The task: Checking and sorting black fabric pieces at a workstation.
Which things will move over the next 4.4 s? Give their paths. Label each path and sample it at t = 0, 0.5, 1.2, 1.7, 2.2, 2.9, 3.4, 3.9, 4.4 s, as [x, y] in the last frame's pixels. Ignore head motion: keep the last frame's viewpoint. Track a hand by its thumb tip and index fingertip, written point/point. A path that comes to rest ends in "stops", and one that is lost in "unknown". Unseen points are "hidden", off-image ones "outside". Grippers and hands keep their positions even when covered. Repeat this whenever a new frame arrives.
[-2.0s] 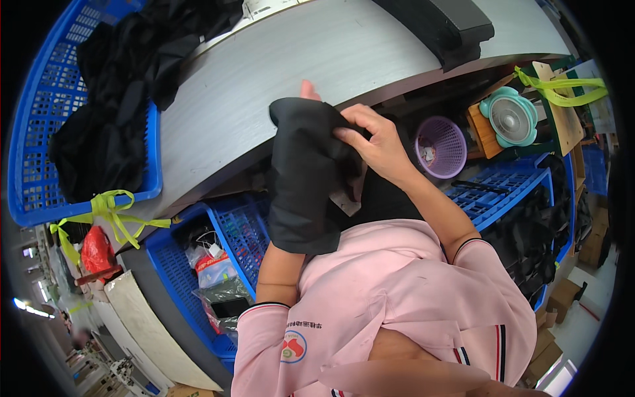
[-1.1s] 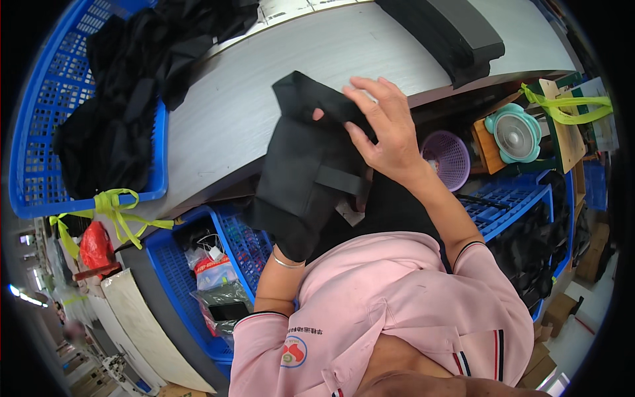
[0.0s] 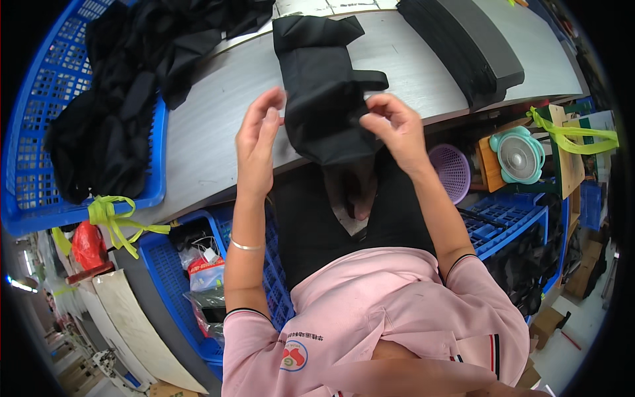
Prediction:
black fabric sleeve with strap loop: [320, 87] [308, 88] [316, 71] [326, 66] stops
dark gray padding sheet: [482, 38] [482, 38] [482, 38] [482, 38] [483, 23] [469, 101] [418, 172] [362, 172] [379, 175]
left hand: [272, 109]/[281, 96] [331, 158]/[325, 144] [307, 113]/[296, 107] [294, 119]/[274, 101] [330, 152]/[321, 135] [381, 161]/[394, 146] [397, 171]/[427, 153] [376, 183]/[382, 159] [317, 131]/[305, 112]
right hand: [364, 114]/[366, 110] [338, 129]/[342, 121] [366, 103]/[376, 75] [468, 45]/[486, 34] [476, 42]/[481, 40] [444, 146]/[446, 121] [420, 215]/[419, 203] [400, 212]/[405, 196] [394, 201]/[398, 170]

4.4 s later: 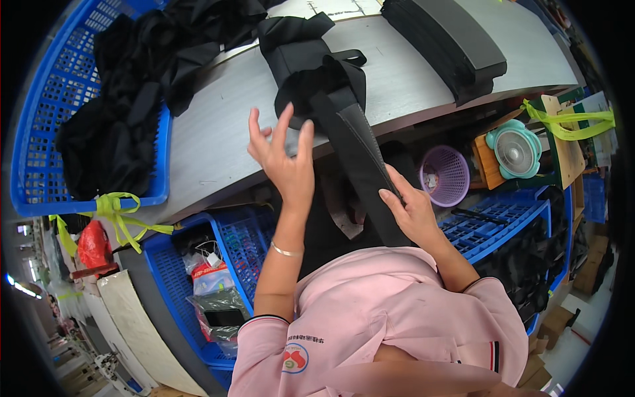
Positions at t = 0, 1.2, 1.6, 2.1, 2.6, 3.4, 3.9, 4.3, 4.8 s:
black fabric sleeve with strap loop: [308, 66] [364, 95] [359, 95] [358, 87] [356, 83] [353, 111] [371, 172] [332, 150] [524, 224]
dark gray padding sheet: [361, 164] [378, 174] [375, 175] hidden hidden hidden hidden hidden hidden
left hand: [305, 130]/[293, 112] [356, 163]/[346, 125] [358, 165]/[353, 128] [315, 163]/[310, 133] [351, 165]/[353, 162] [317, 188]/[316, 183] [327, 172]/[336, 164] [314, 155]/[328, 141] [425, 184]/[423, 160]
right hand: [383, 193]/[385, 163] [391, 117]/[372, 106] [389, 119]/[364, 113] [380, 124]/[372, 112] [337, 162]/[329, 138] [342, 179]/[346, 170] [419, 172]/[418, 159] [429, 177]/[425, 153] [506, 252]/[512, 248]

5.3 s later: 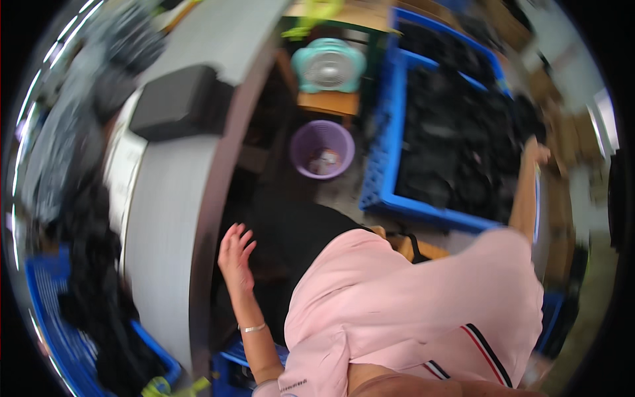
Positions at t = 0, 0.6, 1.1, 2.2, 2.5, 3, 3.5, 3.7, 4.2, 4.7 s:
black fabric sleeve with strap loop: hidden hidden [105, 312] [157, 267] [182, 267] [213, 254] [178, 236] [173, 231] [176, 298] [185, 274]
left hand: [228, 242]/[228, 233] [175, 281]/[174, 271] [106, 303]/[100, 300] [171, 271]/[167, 267] [232, 257]/[224, 251] [181, 269]/[176, 270] [238, 252]/[187, 255] [202, 263]/[196, 253] [129, 288]/[130, 282] [170, 273]/[166, 274]
right hand: [509, 129]/[526, 142] [173, 201]/[162, 191] [168, 204]/[160, 197] [195, 261]/[177, 260] [201, 268]/[195, 271] [157, 240]/[154, 237] [156, 257]/[147, 248] [155, 255]/[149, 245] [215, 307]/[208, 301] [185, 254]/[181, 252]

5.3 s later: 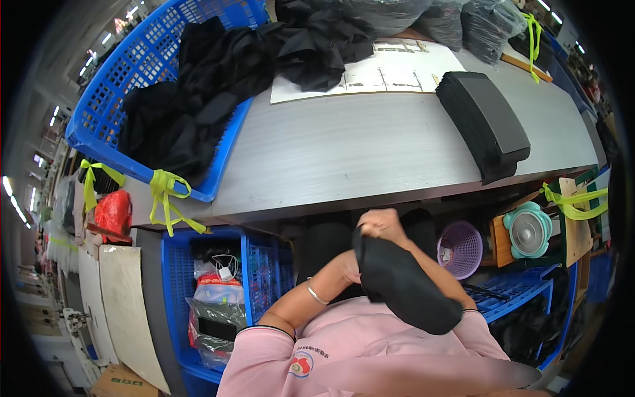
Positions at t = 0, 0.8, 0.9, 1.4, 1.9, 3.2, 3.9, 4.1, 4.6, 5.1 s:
black fabric sleeve with strap loop: [405, 283] [341, 253] [341, 253] [332, 256] [364, 248] [349, 237] [379, 155] [382, 155] [393, 157] [375, 135]
left hand: [391, 255]/[407, 248] [364, 223]/[365, 191] [372, 226]/[375, 201] [368, 237]/[366, 206] [378, 226]/[373, 201] [362, 252]/[367, 235] [335, 204]/[344, 201] [333, 165]/[336, 158] [373, 172]/[380, 160] [356, 155]/[349, 149]
right hand: [357, 233]/[359, 231] [368, 227]/[366, 207] [375, 225]/[366, 215] [378, 246]/[376, 243] [411, 202]/[403, 187] [384, 217]/[383, 203] [438, 152]/[434, 148] [419, 193]/[411, 190] [435, 174]/[416, 165] [413, 161]/[415, 159]

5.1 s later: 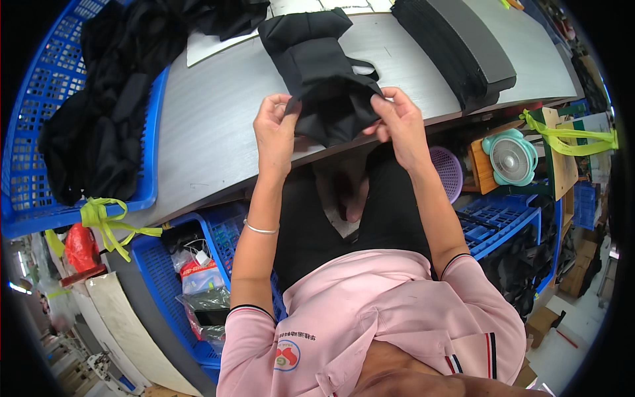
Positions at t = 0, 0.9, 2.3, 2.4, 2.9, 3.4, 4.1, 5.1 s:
black fabric sleeve with strap loop: [319, 75] [329, 65] [331, 63] [331, 63] [331, 63] [331, 63] [327, 53] [373, 90]
dark gray padding sheet: [476, 40] [476, 40] [470, 24] [470, 20] [416, 62] [331, 180] [382, 168] [386, 190]
left hand: [299, 104]/[289, 98] [287, 86]/[288, 74] [306, 132]/[281, 113] [321, 141]/[307, 121] [371, 185]/[363, 126] [337, 172]/[342, 146] [314, 113]/[314, 98] [354, 166]/[341, 127]
right hand: [375, 99]/[376, 97] [388, 98]/[393, 94] [472, 50]/[475, 48] [474, 49]/[475, 49] [428, 153]/[432, 152] [382, 200]/[390, 187] [398, 195]/[400, 170] [395, 121]/[386, 106]

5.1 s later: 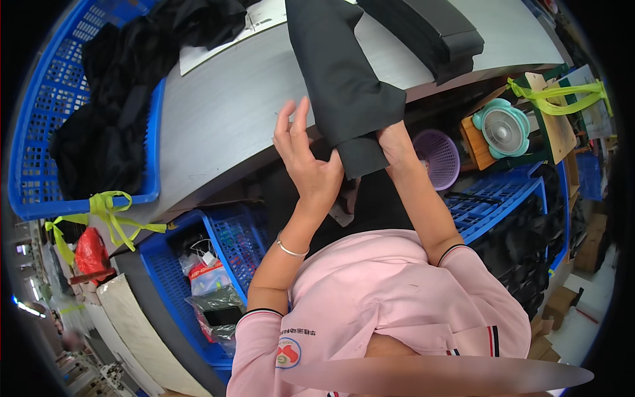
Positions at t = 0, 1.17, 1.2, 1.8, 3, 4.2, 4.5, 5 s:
black fabric sleeve with strap loop: [337, 69] [341, 79] [342, 76] [331, 71] [308, 135] [536, 195] [546, 253] hidden
left hand: [329, 138]/[307, 101] [334, 152]/[322, 117] [329, 150]/[318, 117] [321, 149]/[332, 145] [285, 150]/[292, 140] [337, 142]/[346, 130] [285, 137]/[293, 125] [228, 113]/[232, 108]
right hand: [362, 93]/[354, 84] [358, 95]/[344, 92] [360, 95]/[347, 90] [323, 138]/[317, 115] [334, 199]/[333, 190] [524, 231]/[528, 225] [537, 278]/[537, 279] [473, 174]/[484, 159]

